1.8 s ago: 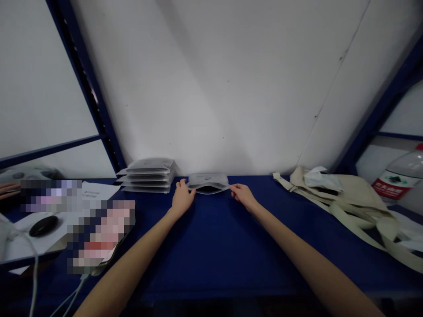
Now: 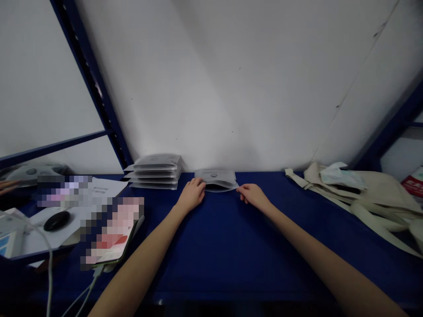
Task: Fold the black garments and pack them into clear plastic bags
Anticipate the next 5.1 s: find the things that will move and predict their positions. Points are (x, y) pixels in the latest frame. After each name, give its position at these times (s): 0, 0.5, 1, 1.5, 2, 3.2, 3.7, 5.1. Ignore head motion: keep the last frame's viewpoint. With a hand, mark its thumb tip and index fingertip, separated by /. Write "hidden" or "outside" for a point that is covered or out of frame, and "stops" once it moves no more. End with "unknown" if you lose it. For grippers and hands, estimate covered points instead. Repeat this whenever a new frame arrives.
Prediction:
frosted clear plastic zip bag: (215, 179) (214, 174) (212, 174) (213, 174) (207, 175) hidden (217, 181) (217, 181)
black garment: (214, 187) (212, 183) (206, 182) (215, 185) (220, 189) (214, 188) (225, 242) (221, 248)
left hand: (203, 190)/(205, 187) (203, 190)/(208, 178) (203, 189)/(204, 176) (201, 190)/(203, 180) (197, 189)/(201, 181) (180, 163)/(184, 167) (216, 196)/(219, 195) (202, 242)/(205, 231)
right hand: (238, 189)/(237, 194) (220, 195)/(214, 190) (214, 188)/(208, 187) (229, 181)/(225, 173) (228, 178)/(229, 173) (253, 175)/(253, 175) (234, 232)/(230, 220) (243, 240)/(238, 226)

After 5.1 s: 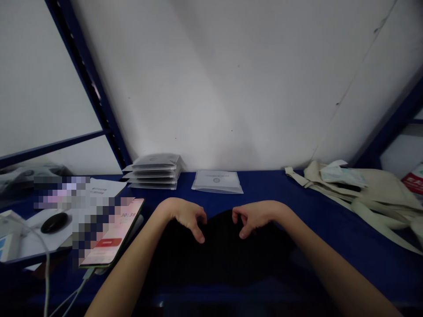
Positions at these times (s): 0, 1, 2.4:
black garment: (221, 248) (212, 228) (220, 236)
left hand: (202, 243)/(205, 232) (199, 209)/(195, 209) unknown
right hand: (243, 240)/(238, 226) (233, 210)/(229, 205) (262, 232)/(249, 230)

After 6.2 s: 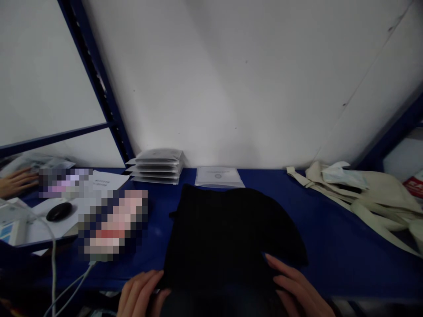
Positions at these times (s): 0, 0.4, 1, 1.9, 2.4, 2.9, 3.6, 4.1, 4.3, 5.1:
black garment: (226, 236) (225, 222) (224, 206) (227, 205) (228, 205) (226, 204) (228, 204) (214, 202) (210, 200) (208, 200)
right hand: (279, 288)/(271, 279) (279, 246)/(273, 241) (244, 185)/(245, 189) (300, 224)/(273, 210) (283, 208)/(281, 212) (277, 194)/(290, 206) (290, 191)/(285, 195) (234, 182)/(238, 188) (214, 205)/(215, 208) (219, 208)/(213, 203)

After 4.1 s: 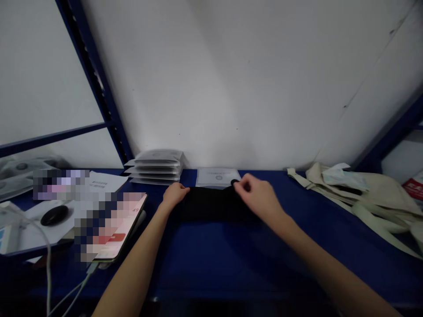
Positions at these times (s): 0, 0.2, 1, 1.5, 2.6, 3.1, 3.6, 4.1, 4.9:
black garment: (217, 205) (212, 203) (211, 203) (218, 204) (226, 189) (230, 206) (231, 210) (232, 202) (224, 200)
left hand: (188, 189)/(186, 192) (188, 188)/(186, 191) (192, 202)/(182, 205) (187, 214)/(180, 214) (242, 209)/(245, 206) (260, 235)/(259, 224) (265, 254)/(263, 237) (234, 225)/(237, 223) (202, 193)/(207, 187)
right hand: (238, 184)/(241, 191) (216, 208)/(218, 211) (222, 211)/(216, 206) (243, 180)/(240, 185) (235, 196)/(232, 197) (245, 182)/(242, 186) (236, 193)/(235, 193) (250, 204)/(259, 207) (236, 194)/(235, 187)

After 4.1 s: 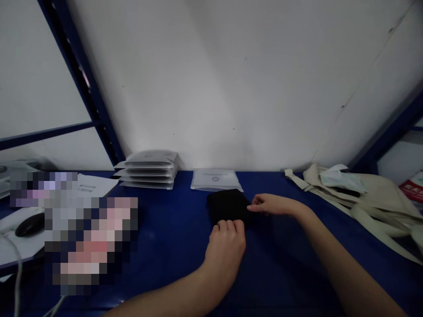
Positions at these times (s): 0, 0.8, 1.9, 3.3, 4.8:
black garment: (228, 207) (220, 205) (215, 194) (211, 192) (209, 188)
left hand: (229, 233)/(233, 230) (197, 197)/(202, 190) (202, 196)/(211, 189) (204, 198)/(204, 183) (204, 196)/(205, 185)
right hand: (246, 209)/(256, 211) (232, 199)/(231, 190) (231, 205)/(211, 191) (209, 206)/(213, 190) (211, 191)/(204, 180)

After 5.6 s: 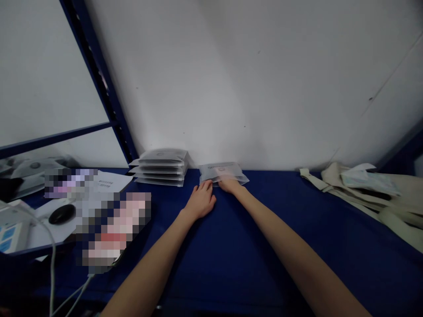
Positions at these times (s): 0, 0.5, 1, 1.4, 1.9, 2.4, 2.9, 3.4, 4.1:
black garment: (216, 184) hidden hidden hidden hidden hidden (225, 180) (218, 182) (218, 182)
left hand: (214, 195)/(216, 186) (213, 196)/(216, 186) (210, 195)/(214, 186) (198, 186)/(202, 179) (196, 189)/(203, 180) (196, 189)/(203, 180) (199, 190)/(205, 180) (197, 187)/(204, 180) (198, 186)/(205, 182)
right hand: (218, 176)/(211, 171) (216, 192)/(222, 180) (219, 187)/(221, 180) (210, 196)/(209, 184) (211, 195)/(207, 187) (210, 195)/(207, 186) (201, 188)/(202, 178) (216, 196)/(212, 188) (220, 187)/(219, 182)

